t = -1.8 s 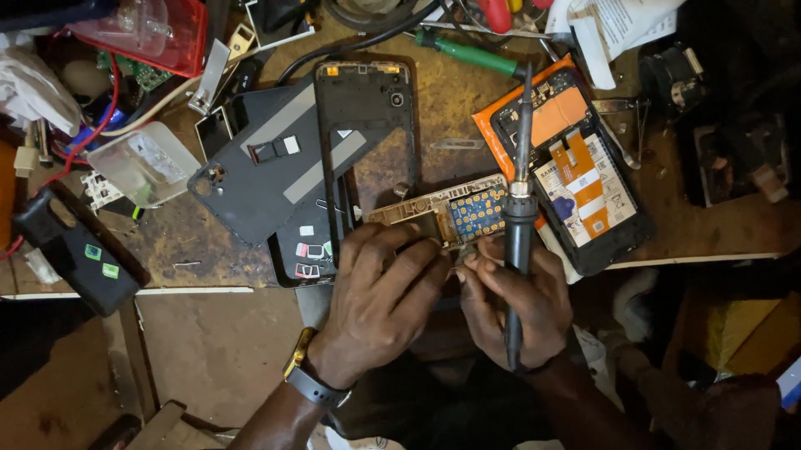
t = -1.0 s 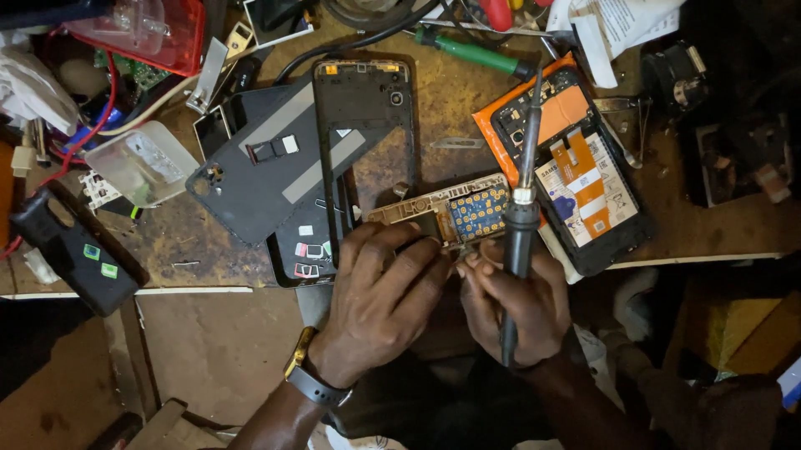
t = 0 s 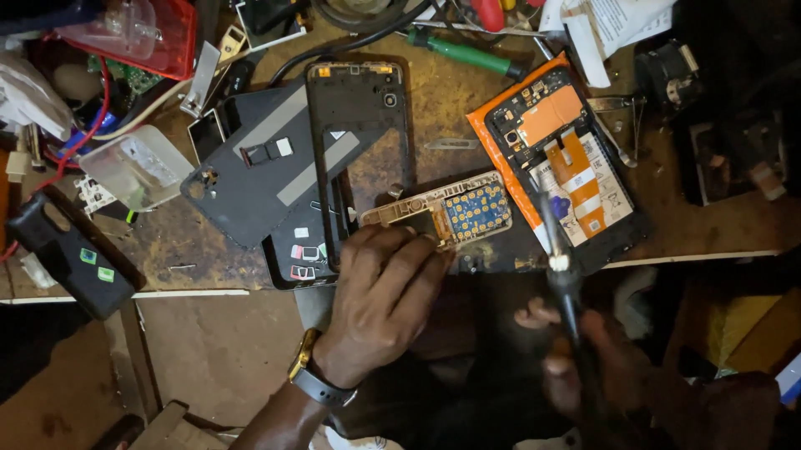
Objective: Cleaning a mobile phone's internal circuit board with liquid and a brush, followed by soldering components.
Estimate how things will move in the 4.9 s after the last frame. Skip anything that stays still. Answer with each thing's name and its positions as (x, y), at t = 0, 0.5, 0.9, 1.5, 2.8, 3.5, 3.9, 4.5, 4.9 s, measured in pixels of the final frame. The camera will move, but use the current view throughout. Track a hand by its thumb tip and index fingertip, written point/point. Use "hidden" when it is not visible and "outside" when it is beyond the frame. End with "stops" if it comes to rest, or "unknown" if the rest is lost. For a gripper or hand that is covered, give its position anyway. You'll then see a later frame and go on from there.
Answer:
black-handled soldering iron: (567, 300) (552, 343) (546, 346) stops
right hand: (581, 317)/(537, 312) (569, 396)/(562, 345) (561, 391)/(559, 348) (554, 385)/(553, 340) (554, 381)/(547, 341) (554, 377)/(548, 347) (553, 380)/(548, 347) (556, 379)/(549, 348) (547, 360)/(541, 349)

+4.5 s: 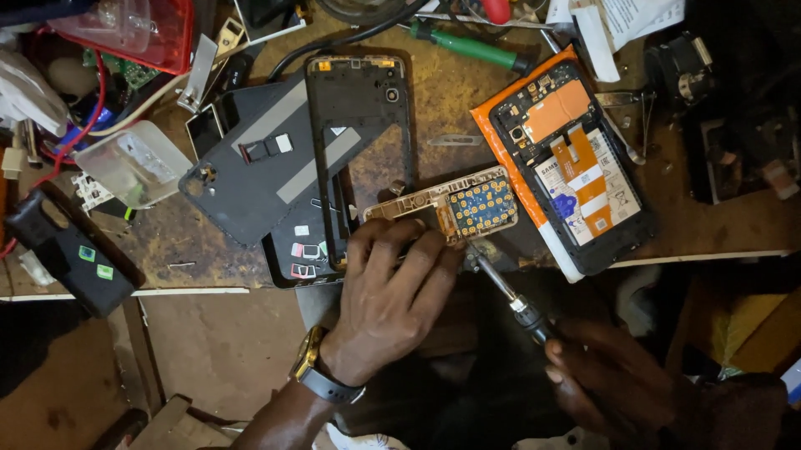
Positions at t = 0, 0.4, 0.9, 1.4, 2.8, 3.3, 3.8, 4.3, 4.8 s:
left hand: (446, 252)/(453, 243) (448, 252)/(453, 248) (445, 253)/(452, 248) (447, 250)/(454, 247) (453, 253)/(448, 249) (452, 258)/(454, 252) (449, 260)/(457, 254) (449, 265)/(459, 258) (465, 249)/(455, 249)
right hand: (560, 378)/(554, 347) (551, 358)/(545, 346) (555, 365)/(549, 329) (561, 382)/(554, 341) (570, 381)/(565, 351) (563, 383)/(559, 349) (557, 380)/(557, 339) (563, 380)/(565, 350) (567, 377)/(571, 341)

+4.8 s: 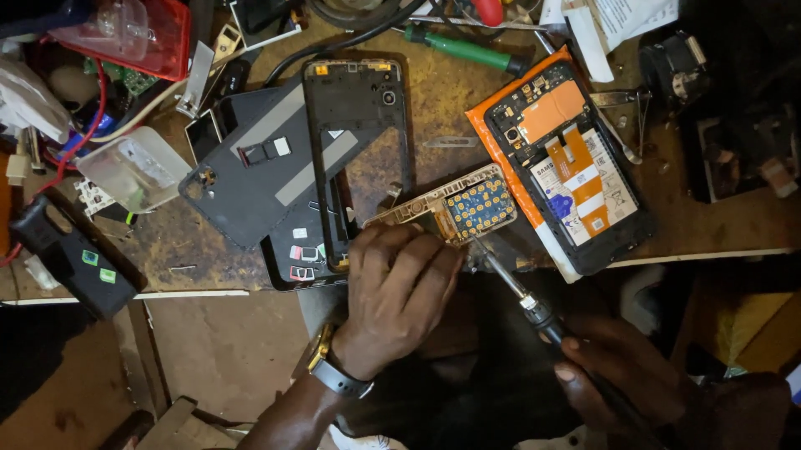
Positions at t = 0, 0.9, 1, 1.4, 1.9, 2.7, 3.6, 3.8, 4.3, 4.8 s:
black-handled soldering iron: (559, 340) (559, 345) (559, 346) (561, 342) (584, 331) (580, 307) (583, 309) (581, 310) stops
opened gold phone with blue keypad board: (441, 214) (440, 217) (440, 217) (440, 216) (440, 218) (421, 217) stops
left hand: (461, 249)/(451, 249) (453, 257)/(457, 256) (453, 257)/(458, 257) (446, 263)/(456, 255) (449, 260)/(457, 256) (437, 253)/(436, 250) stops
right hand: (565, 376)/(569, 340) (569, 381)/(567, 343) (567, 384)/(567, 345) (571, 380)/(570, 345) (597, 365)/(594, 329) (592, 332)/(591, 296) (588, 322)/(590, 295) (587, 325)/(586, 296) (585, 328)/(582, 301) (582, 334)/(578, 304)

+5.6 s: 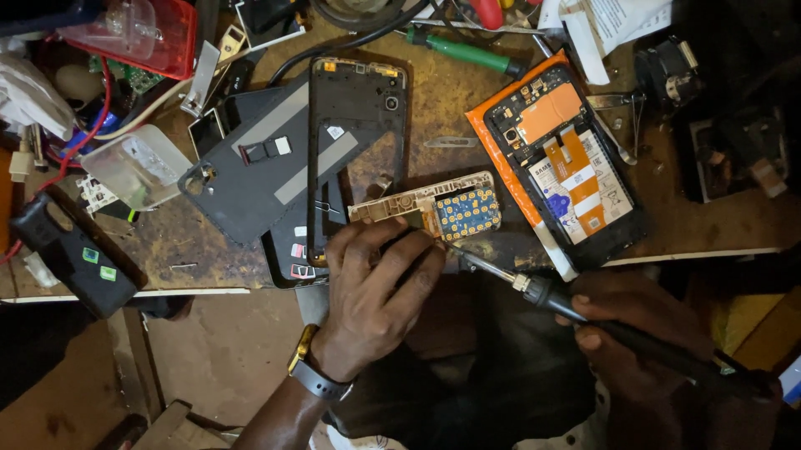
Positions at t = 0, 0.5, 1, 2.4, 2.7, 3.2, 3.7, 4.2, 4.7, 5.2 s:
black-handled soldering iron: (577, 312) (579, 313) (577, 313) (578, 313) (578, 314) (578, 314) (578, 314) (596, 312) (596, 314) (606, 315)
left hand: (434, 255)/(440, 253) (437, 253)/(440, 254) (433, 254)/(439, 253) (435, 255)/(439, 252) (434, 256)/(441, 252) (433, 255)/(440, 253) (434, 256)/(440, 252) (436, 253)/(440, 252) (435, 258)/(441, 252) (402, 248)/(397, 223)
right hand: (584, 330)/(578, 305) (584, 330)/(583, 303) (583, 331)/(581, 304) (586, 333)/(581, 306) (585, 337)/(581, 307) (582, 336)/(579, 307) (585, 331)/(578, 305) (606, 337)/(598, 308) (605, 336)/(601, 305) (618, 333)/(617, 304)

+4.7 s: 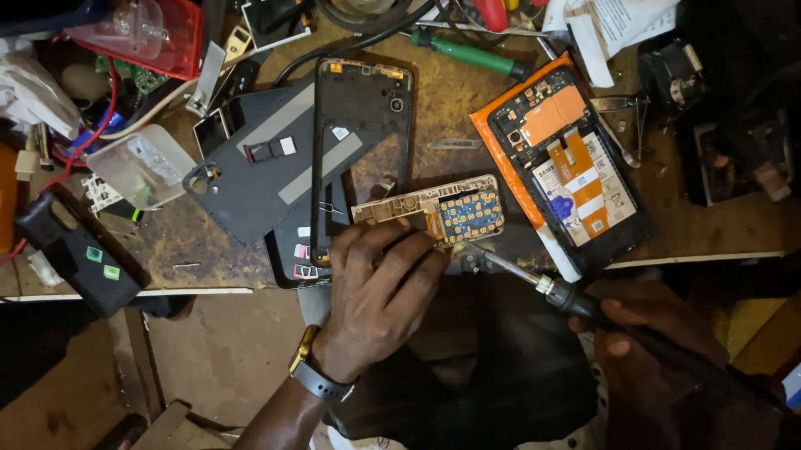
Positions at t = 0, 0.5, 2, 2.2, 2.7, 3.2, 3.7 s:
black-handled soldering iron: (599, 315) (609, 316) (624, 326) (625, 328) (623, 322) (562, 270) (542, 264)
opened gold phone with blue keypad board: (428, 216) (431, 219) (415, 164) (419, 169) stops
short thin wire: hidden hidden hidden hidden hidden (517, 333) (498, 322)
left hand: (438, 257)/(444, 252) (405, 248)/(401, 222) (434, 241)/(433, 221) (426, 242)/(428, 237) (367, 267)/(372, 250) (505, 340)/(507, 331) (488, 334)/(491, 321)
right hand: (609, 337)/(604, 306) (621, 335)/(620, 305) (631, 347)/(635, 317) (632, 347)/(635, 320) (655, 335)/(633, 312) (552, 344)/(563, 320) (519, 326)/(522, 309)

